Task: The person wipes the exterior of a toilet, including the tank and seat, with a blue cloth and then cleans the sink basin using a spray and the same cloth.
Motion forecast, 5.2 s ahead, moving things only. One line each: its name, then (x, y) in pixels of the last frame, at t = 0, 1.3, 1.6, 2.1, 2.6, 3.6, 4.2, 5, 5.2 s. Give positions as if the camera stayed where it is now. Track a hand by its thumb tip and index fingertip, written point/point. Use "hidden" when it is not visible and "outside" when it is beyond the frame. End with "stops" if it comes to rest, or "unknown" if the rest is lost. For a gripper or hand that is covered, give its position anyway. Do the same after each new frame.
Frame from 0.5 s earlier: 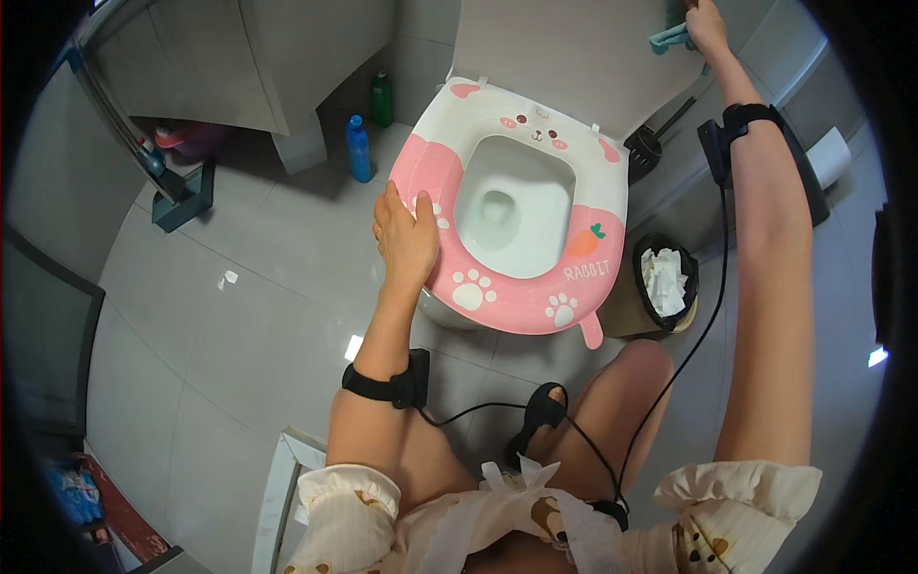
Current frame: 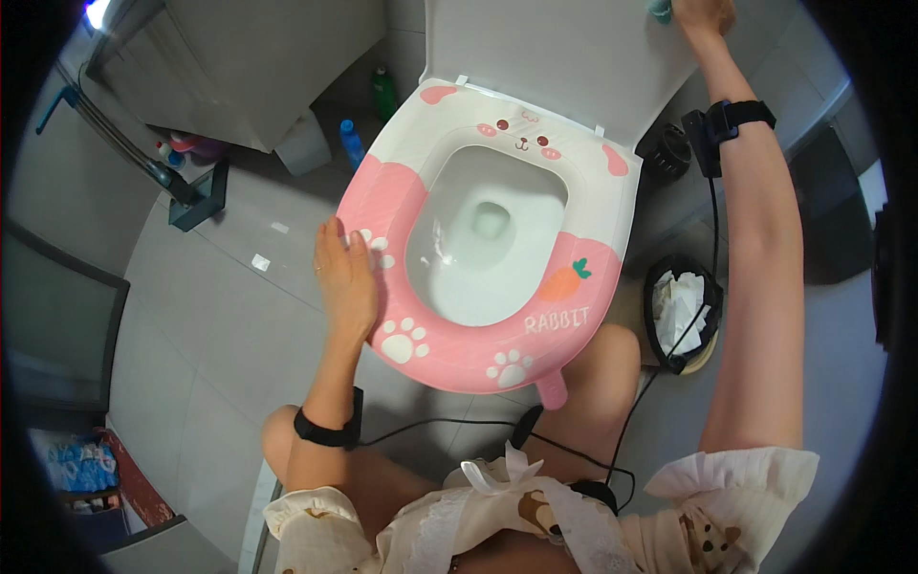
blue-green cleaning cloth: (660, 10) outside outside outside (486, 2) (631, 52) (484, 24) (626, 59) (600, 79)
right hand: outside outside outside outside (462, 6)/outside (614, 38)/(630, 2) (454, 28)/outside (607, 60)/(613, 14) (595, 109)/(577, 57)

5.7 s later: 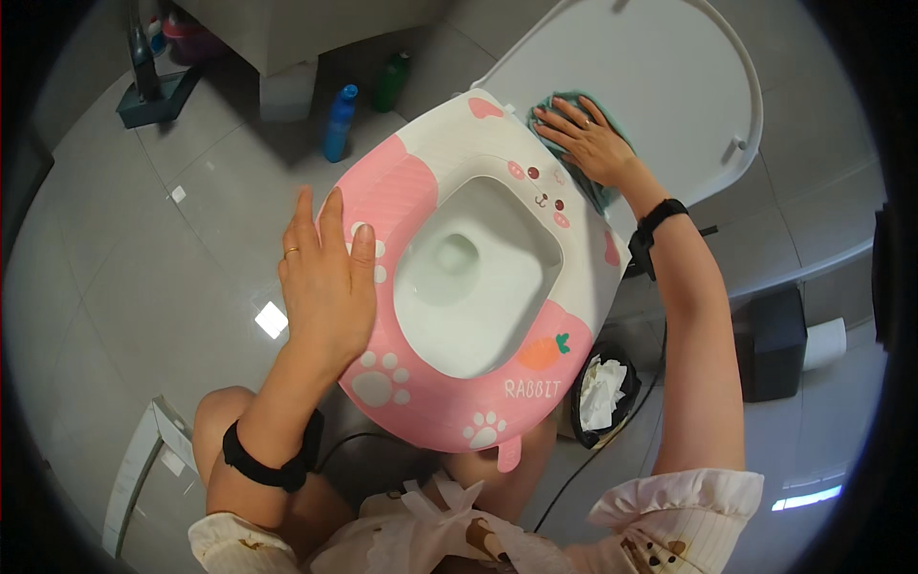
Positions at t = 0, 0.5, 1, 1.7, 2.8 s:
blue-green cleaning cloth: (578, 139) (574, 87) (649, 175) (622, 45) (638, 179)
right hand: (564, 157)/(538, 124) (570, 88)/(566, 52) (631, 179)/(644, 145) (610, 41)/(615, 6) (623, 165)/(668, 152)

